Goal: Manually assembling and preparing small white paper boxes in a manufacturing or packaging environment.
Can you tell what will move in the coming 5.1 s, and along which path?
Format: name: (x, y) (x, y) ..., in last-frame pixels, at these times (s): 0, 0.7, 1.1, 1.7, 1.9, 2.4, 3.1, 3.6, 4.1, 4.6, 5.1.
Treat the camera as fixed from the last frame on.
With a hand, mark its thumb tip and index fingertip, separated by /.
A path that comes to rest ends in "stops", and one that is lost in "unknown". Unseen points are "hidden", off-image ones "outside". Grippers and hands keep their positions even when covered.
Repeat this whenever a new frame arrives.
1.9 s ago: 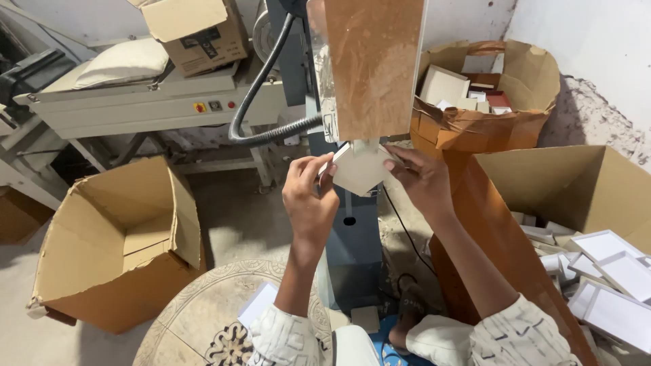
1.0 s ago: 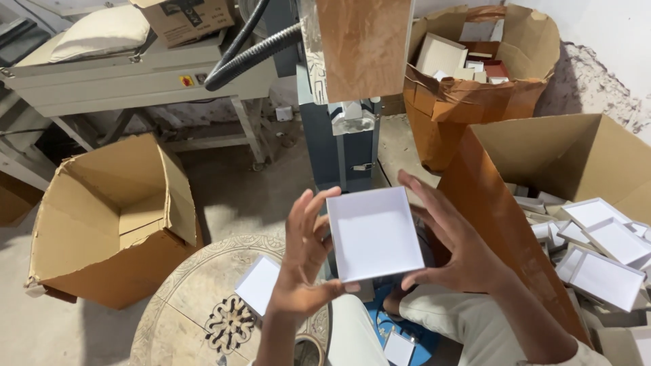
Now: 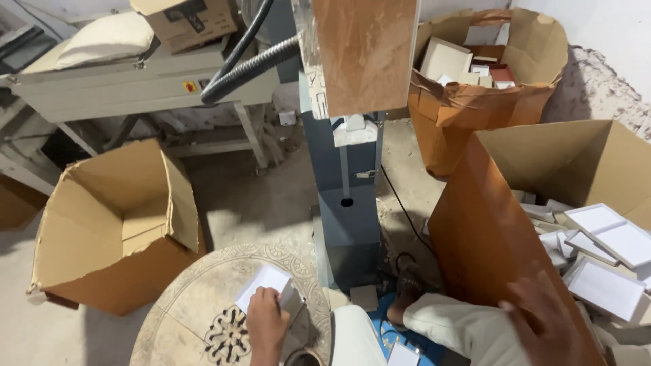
small white paper box: (264, 289) (353, 145) (353, 147) (346, 148) (350, 150) (352, 150) (350, 152) (348, 173) (375, 246) (569, 237) (569, 237)
small white paper box: hidden (252, 296) (252, 296) (252, 296) (252, 296) (252, 296) (252, 296) (252, 296) (252, 296) (262, 301) (360, 169)
left hand: (279, 302)/(278, 298) (324, 140)/(325, 123) (318, 148)/(326, 128) (311, 152)/(314, 134) (316, 153)/(318, 136) (318, 155)/(319, 137) (316, 157)/(317, 141) (339, 193)/(304, 145) (346, 306)/(300, 206) (274, 328)/(273, 320) (329, 172)/(326, 154)

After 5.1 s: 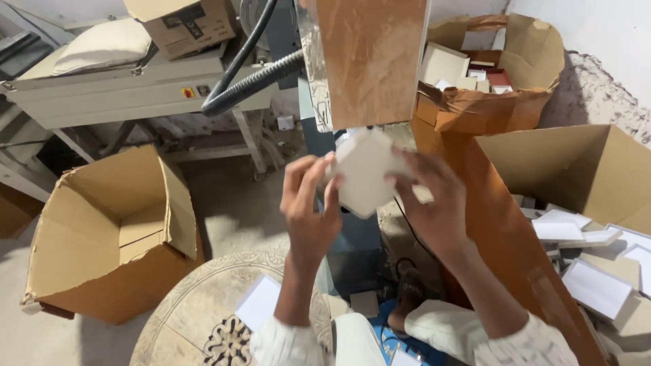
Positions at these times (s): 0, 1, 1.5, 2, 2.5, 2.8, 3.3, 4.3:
small white paper box: (364, 172) (359, 153) (370, 154) (357, 158) (355, 156) (354, 154) (371, 212) (621, 249)
left hand: (334, 175)/(330, 157) (322, 157)/(328, 138) (341, 158)/(351, 144) (319, 162)/(320, 146) (318, 161)/(319, 143) (323, 158)/(321, 144) (348, 267)/(307, 170) (280, 322)/(275, 316)
right hand: (394, 185)/(390, 155) (390, 149)/(386, 128) (389, 157)/(388, 131) (386, 152)/(385, 129) (383, 151)/(383, 125) (387, 149)/(384, 129) (402, 253)/(403, 208) (535, 313)/(563, 289)

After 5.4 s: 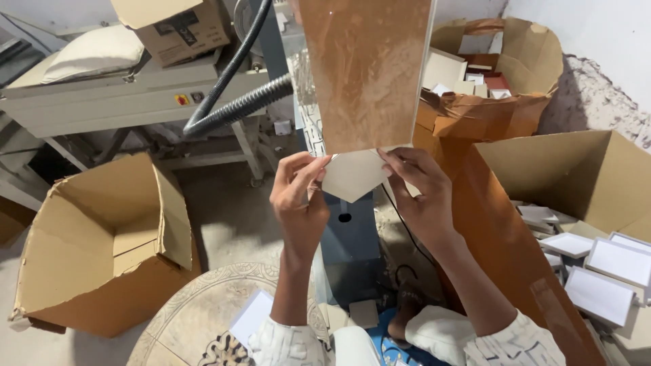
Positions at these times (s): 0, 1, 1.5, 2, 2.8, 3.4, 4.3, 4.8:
small white paper box: (354, 174) (350, 178) (350, 180) (368, 176) (363, 215) (388, 353) outside outside
small white paper box: (252, 317) (252, 317) (252, 317) (252, 317) (252, 317) (252, 317) (263, 327) (353, 318)
left hand: (315, 179)/(325, 155) (313, 185)/(319, 167) (312, 188)/(313, 165) (329, 188)/(338, 170) (335, 250)/(302, 187) outside/(301, 328) (275, 343)/(275, 339) (320, 318)/(314, 311)
right hand: (390, 172)/(380, 150) (382, 175)/(379, 151) (388, 178)/(377, 157) (385, 182)/(383, 153) (406, 237)/(401, 226) outside/(451, 305) (520, 342)/(533, 314) (386, 322)/(385, 283)

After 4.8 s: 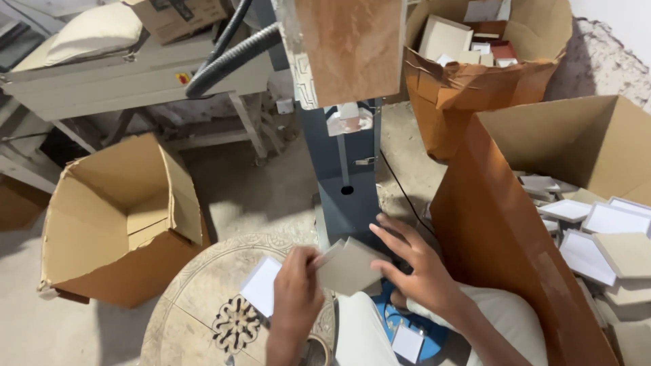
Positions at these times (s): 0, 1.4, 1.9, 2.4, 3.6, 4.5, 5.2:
small white paper box: (348, 267) (347, 137) (347, 140) (345, 146) (344, 145) (379, 256) (389, 306)
left hand: (317, 268)/(312, 261) (310, 143)/(314, 122) (321, 152)/(331, 134) (309, 148)/(309, 133) (313, 149)/(312, 133) (361, 322)/(317, 210) outside/(335, 263)
right hand: (377, 266)/(376, 232) (382, 135)/(373, 114) (375, 148)/(373, 122) (384, 131)/(374, 118) (376, 139)/(374, 117) (405, 296)/(399, 287) (430, 355)/(423, 238)

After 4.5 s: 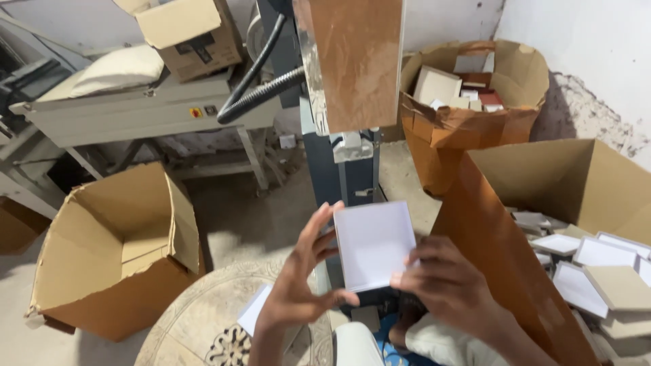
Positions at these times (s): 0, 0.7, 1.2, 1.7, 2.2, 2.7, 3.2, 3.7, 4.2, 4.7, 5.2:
small white paper box: (375, 245) (387, 295) (418, 301) (568, 258) stops
small white paper box: (255, 309) (255, 309) (255, 309) (264, 298) (355, 252) (347, 152) (346, 151) (344, 154) (356, 148) (347, 156) (351, 157)
left hand: (358, 308)/(320, 206) (370, 355)/(335, 257) (358, 331)/(334, 270) (276, 315)/(277, 312) (339, 253)/(331, 242) (319, 153)/(324, 137) (323, 157)/(330, 139) (311, 162)/(314, 141) (325, 156)/(335, 143) (314, 161)/(317, 144) (317, 158)/(319, 140)
right hand: (399, 289)/(393, 278) (422, 343)/(414, 238) (448, 352)/(453, 265) (564, 330)/(575, 308) (381, 261)/(377, 227) (376, 153)/(368, 132) (372, 155)/(368, 134) (372, 150)/(365, 132) (370, 150)/(372, 127) (375, 151)/(370, 133) (376, 148)/(377, 129)

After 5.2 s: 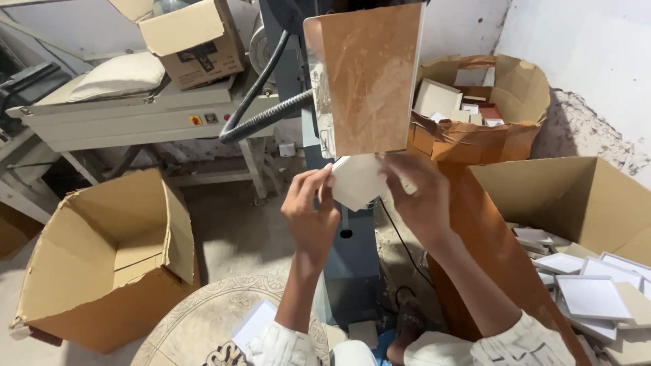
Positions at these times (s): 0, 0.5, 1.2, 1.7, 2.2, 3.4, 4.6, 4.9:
small white paper box: (358, 181) (359, 184) (381, 268) (406, 338) (612, 307) stops
small white paper box: (254, 325) (254, 325) (254, 325) (254, 325) (261, 333) (353, 187) (367, 191) (352, 185)
left hand: (324, 182)/(327, 165) (337, 186)/(328, 168) (359, 334)/(324, 228) outside/(350, 298) (273, 360)/(273, 353) (324, 185)/(334, 166) (337, 195)/(350, 179) (317, 188)/(323, 167)
right hand: (384, 174)/(386, 155) (387, 183)/(386, 164) (409, 325)/(416, 222) outside/(442, 285) outside (383, 184)/(378, 163) (384, 186)/(387, 157) (386, 176)/(388, 153)

